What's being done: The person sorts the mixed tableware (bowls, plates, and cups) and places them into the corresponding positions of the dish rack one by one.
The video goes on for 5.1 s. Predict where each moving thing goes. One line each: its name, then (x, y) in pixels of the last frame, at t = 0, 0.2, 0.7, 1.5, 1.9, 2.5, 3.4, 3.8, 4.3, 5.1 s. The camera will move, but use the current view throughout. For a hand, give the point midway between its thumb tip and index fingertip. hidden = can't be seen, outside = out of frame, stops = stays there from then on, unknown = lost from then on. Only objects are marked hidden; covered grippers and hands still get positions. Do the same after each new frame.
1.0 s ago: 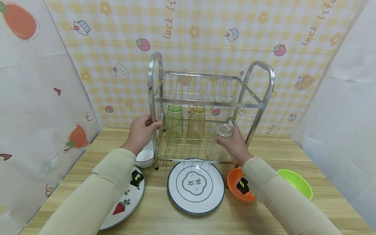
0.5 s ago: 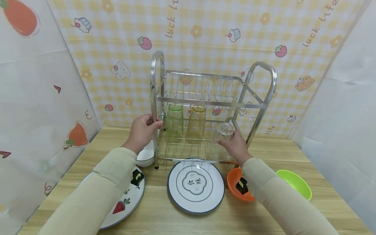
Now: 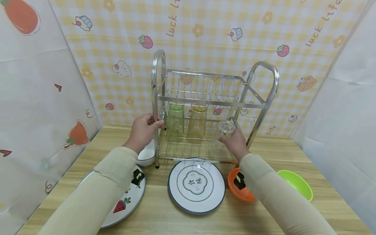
clear drinking glass: (222, 139) (222, 138) (223, 136) (222, 133) (222, 131) (221, 129) (220, 125) (219, 124) stops
right hand: (222, 131) (223, 129) (223, 128) (223, 125) (223, 125) (220, 123) (220, 122) stops

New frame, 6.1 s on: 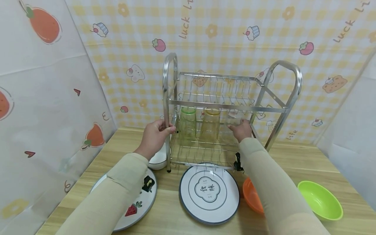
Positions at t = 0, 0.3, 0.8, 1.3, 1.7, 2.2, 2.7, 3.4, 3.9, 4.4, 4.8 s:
left hand: (172, 128) (172, 129) (172, 129) (171, 129) (164, 132) (153, 138) (144, 143) (138, 147) (137, 154) stops
right hand: (235, 122) (237, 122) (236, 124) (231, 130) (226, 138) (219, 149) (216, 164) (215, 180) (214, 187) (212, 192) (214, 192)

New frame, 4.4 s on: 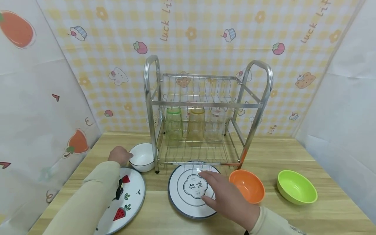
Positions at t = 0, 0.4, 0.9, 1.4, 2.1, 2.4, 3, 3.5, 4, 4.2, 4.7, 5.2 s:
white ribbed bowl with dark rim: (143, 157) (143, 157) (143, 157) (143, 157) (138, 155) (135, 157) (129, 164) (133, 170) (144, 176) (148, 179) (159, 183) (171, 184)
left hand: (125, 159) (125, 158) (125, 158) (124, 158) (118, 157) (113, 158) (109, 162) (114, 164) (126, 167) (130, 169) (142, 172) (152, 173)
right hand: (199, 188) (200, 188) (202, 188) (205, 187) (205, 186) (205, 185) (202, 185) (201, 184) (200, 183) (198, 183) (189, 186) (179, 190)

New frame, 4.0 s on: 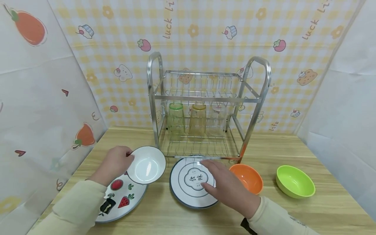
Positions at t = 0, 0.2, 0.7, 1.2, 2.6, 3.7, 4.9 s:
white ribbed bowl with dark rim: (146, 164) (150, 167) (160, 171) (171, 171) (182, 169) (185, 161) (180, 146)
left hand: (130, 159) (134, 160) (145, 164) (154, 165) (164, 163) (172, 152) (152, 135)
right hand: (199, 175) (197, 175) (188, 177) (179, 180) (172, 190) (174, 179) (178, 154)

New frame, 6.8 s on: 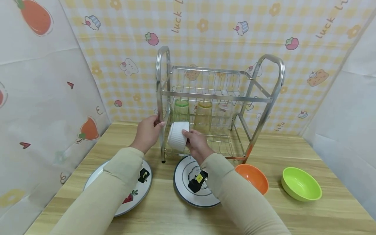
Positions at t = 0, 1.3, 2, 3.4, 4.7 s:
left hand: (161, 123) (161, 124) (161, 124) (162, 124) (155, 136)

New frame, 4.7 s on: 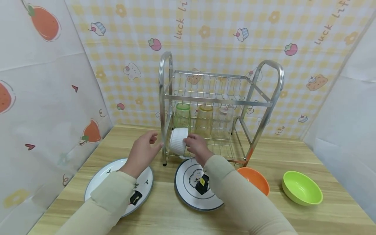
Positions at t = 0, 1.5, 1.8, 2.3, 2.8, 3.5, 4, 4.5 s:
left hand: (157, 139) (173, 153) (178, 157) (183, 164) (188, 170) (193, 178) (196, 179) (196, 179)
right hand: (183, 137) (200, 166) (206, 171) (220, 178) (236, 178) (253, 173) (259, 176) (261, 181)

